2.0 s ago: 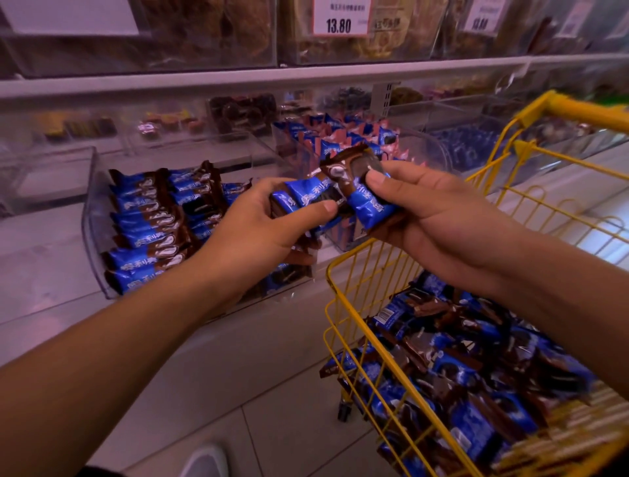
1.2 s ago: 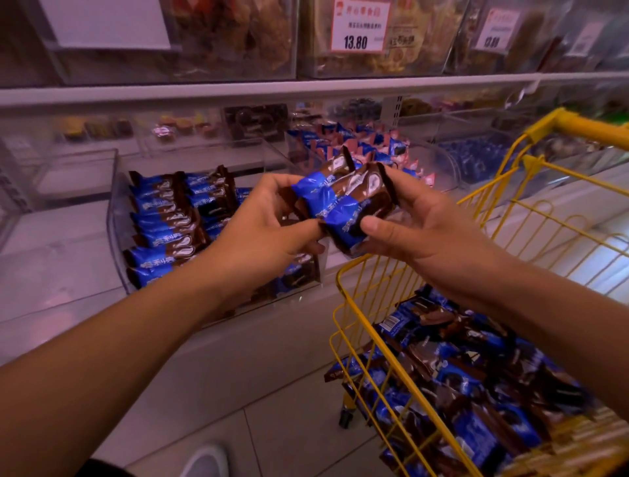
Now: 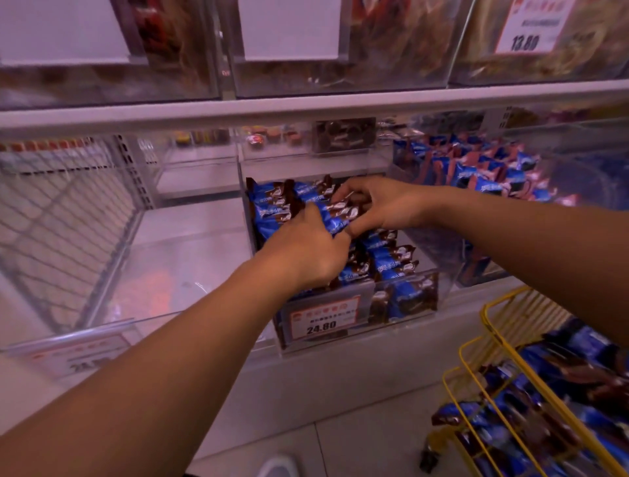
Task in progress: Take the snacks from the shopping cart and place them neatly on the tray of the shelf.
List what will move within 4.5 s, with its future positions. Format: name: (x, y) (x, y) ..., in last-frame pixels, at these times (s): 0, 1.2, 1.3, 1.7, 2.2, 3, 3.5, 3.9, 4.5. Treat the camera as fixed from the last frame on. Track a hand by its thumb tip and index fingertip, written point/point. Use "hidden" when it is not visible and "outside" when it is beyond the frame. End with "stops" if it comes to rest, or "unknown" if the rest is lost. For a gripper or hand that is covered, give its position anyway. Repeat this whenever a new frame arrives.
bunch of blue and brown snack packets: (334, 214) (335, 229) stops
bunch of blue and brown snack packets: hidden hidden hidden hidden outside (622, 244) (458, 255) (505, 247) (533, 246)
left hand: (347, 229)/(312, 202) outside outside/(578, 378) (552, 430)/(528, 373) (572, 444)/(561, 381) (591, 262)/outside (489, 271)/(461, 271) (513, 242)/(531, 250) (544, 275)/(535, 242)
right hand: (342, 236)/(333, 207) outside/(623, 331) outside/(587, 322) (580, 384)/(562, 354) outside outside/(625, 229) (595, 232)/(552, 213) (549, 232)/(512, 243) (547, 230)/(547, 220)

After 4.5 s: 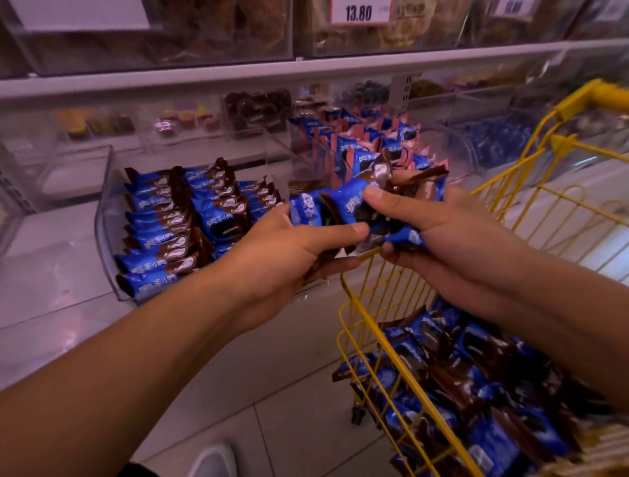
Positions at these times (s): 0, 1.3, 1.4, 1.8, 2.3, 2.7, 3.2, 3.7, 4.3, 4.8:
bunch of blue and brown snack packets: (359, 208) (386, 203) (384, 204) (343, 212) (297, 182) (227, 201) (238, 225) hidden hidden hidden
left hand: (367, 233)/(368, 205) (324, 215)/(322, 174) (331, 224)/(321, 169) (339, 222)/(329, 175) (300, 167)/(272, 131) (214, 201)/(188, 147) (238, 247)/(232, 195) (253, 214)/(246, 199) (427, 395)/(412, 362) (387, 386)/(378, 362)
right hand: (362, 192)/(366, 183) (389, 198)/(368, 184) (388, 194)/(368, 183) (371, 218)/(359, 197) (304, 186)/(294, 173) (236, 223)/(218, 203) (250, 258)/(241, 202) (299, 228)/(293, 198) (523, 423)/(454, 332) (576, 416)/(463, 366)

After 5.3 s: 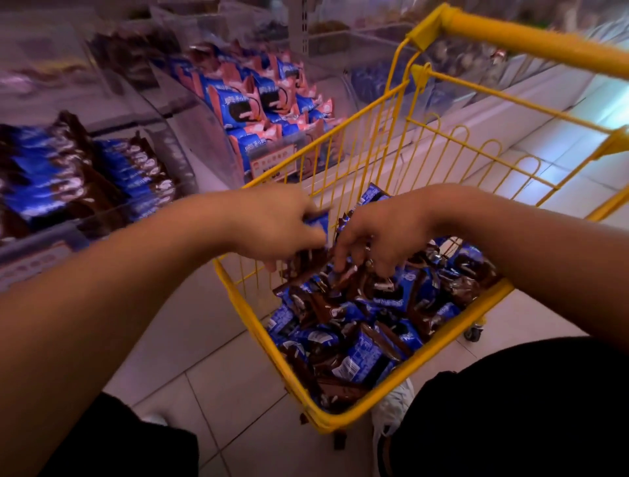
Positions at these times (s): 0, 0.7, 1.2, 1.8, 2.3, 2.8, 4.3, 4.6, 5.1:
blue and brown snack packet: (356, 275) (62, 206) (79, 163) (35, 187) (48, 203) (57, 218) (67, 214) stops
bunch of blue and brown snack packets: (313, 236) (16, 148) outside outside outside outside (97, 121) (108, 125) (109, 125)
left hand: (328, 234)/(312, 244) outside/(54, 149) outside outside outside outside (84, 183)/(67, 154) (85, 187)/(67, 155) (97, 94)/(98, 116)
right hand: (381, 271)/(339, 272) (124, 199)/(13, 120) (107, 151)/(65, 115) (72, 190)/(23, 172) (86, 217)/(101, 209) (102, 205)/(83, 207) (107, 128)/(88, 105) (113, 112)/(106, 105) (138, 73)/(184, 84)

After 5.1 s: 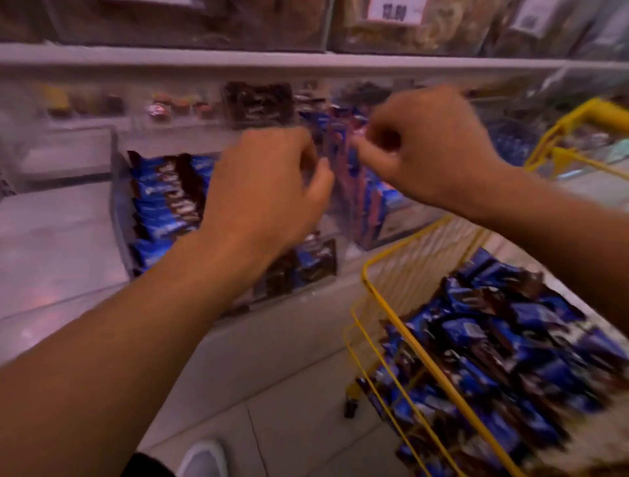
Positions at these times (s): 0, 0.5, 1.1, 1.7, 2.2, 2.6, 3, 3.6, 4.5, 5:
bunch of blue and brown snack packets: hidden hidden hidden (462, 217) (385, 255) (390, 223) (392, 220) (394, 209) (361, 235) (278, 146)
left hand: (336, 156)/(315, 169) (447, 372)/(432, 336) (415, 363)/(410, 334) (400, 183)/(438, 242) (368, 240)/(382, 240) (390, 238)/(389, 207) (373, 221)/(360, 197) (384, 245)/(384, 205) (348, 293)/(341, 210) (244, 182)/(227, 165)
right hand: (353, 138)/(384, 150) (504, 374)/(453, 289) (482, 339)/(450, 317) (513, 250)/(493, 194) (402, 264)/(382, 232) (425, 227)/(409, 188) (438, 216)/(413, 179) (427, 195)/(408, 170) (368, 290)/(343, 199) (289, 175)/(282, 132)

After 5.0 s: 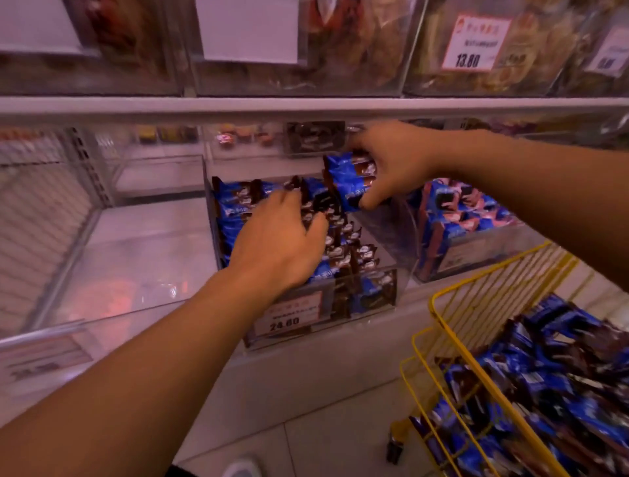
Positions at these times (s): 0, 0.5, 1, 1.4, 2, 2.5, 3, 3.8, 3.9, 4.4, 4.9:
bunch of blue and brown snack packets: (352, 179) (323, 195) (329, 196) stops
bunch of blue and brown snack packets: hidden hidden hidden hidden outside (588, 412) (578, 391) (453, 251) (459, 246) (479, 271) (449, 256)
left hand: (322, 211)/(305, 195) (320, 234)/(297, 207) (333, 222)/(309, 210) (594, 371)/(550, 350) (475, 416)/(481, 389) (487, 434)/(473, 390) (528, 343)/(517, 351) (439, 255)/(445, 228) (439, 257)/(436, 215) (492, 294)/(492, 288) (439, 278)/(454, 267)
right hand: (361, 206)/(355, 167) (329, 215)/(312, 173) (350, 213)/(332, 156) (592, 434)/(549, 394) outside/(523, 467) outside/(600, 398) (625, 421)/(586, 388) (485, 288)/(503, 248) (501, 271)/(495, 237) (506, 309)/(511, 259) (470, 288)/(472, 256)

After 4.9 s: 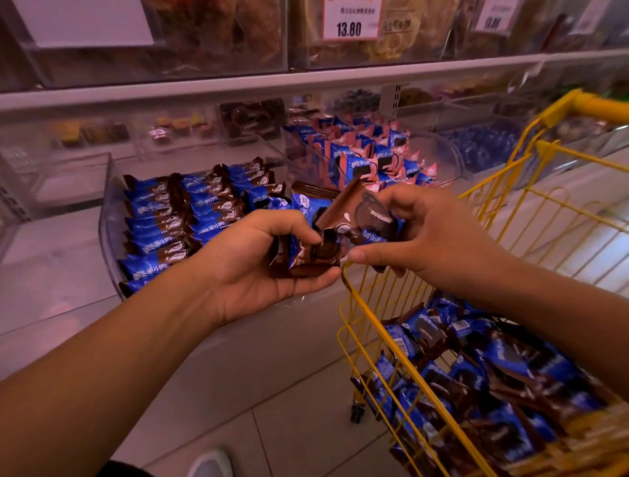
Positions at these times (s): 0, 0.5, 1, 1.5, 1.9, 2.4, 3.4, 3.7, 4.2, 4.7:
bunch of blue and brown snack packets: (334, 226) (326, 219) (339, 234) (334, 237) (335, 234) (325, 212) (270, 202) (268, 210) stops
left hand: (317, 249)/(343, 236) (333, 227)/(354, 222) (368, 261)/(376, 236) (365, 273)/(372, 230) (359, 270)/(355, 221) (311, 168)/(301, 153) (236, 225)/(222, 201) (240, 210)/(226, 205) (476, 383)/(458, 349) (454, 424)/(448, 395)
right hand: (351, 254)/(357, 223) (390, 199)/(359, 194) (371, 245)/(348, 202) (370, 253)/(361, 203) (357, 241)/(326, 233) (332, 224)/(296, 219) (271, 224)/(255, 177) (268, 224)/(249, 162) (540, 403)/(475, 323) (513, 402)/(480, 356)

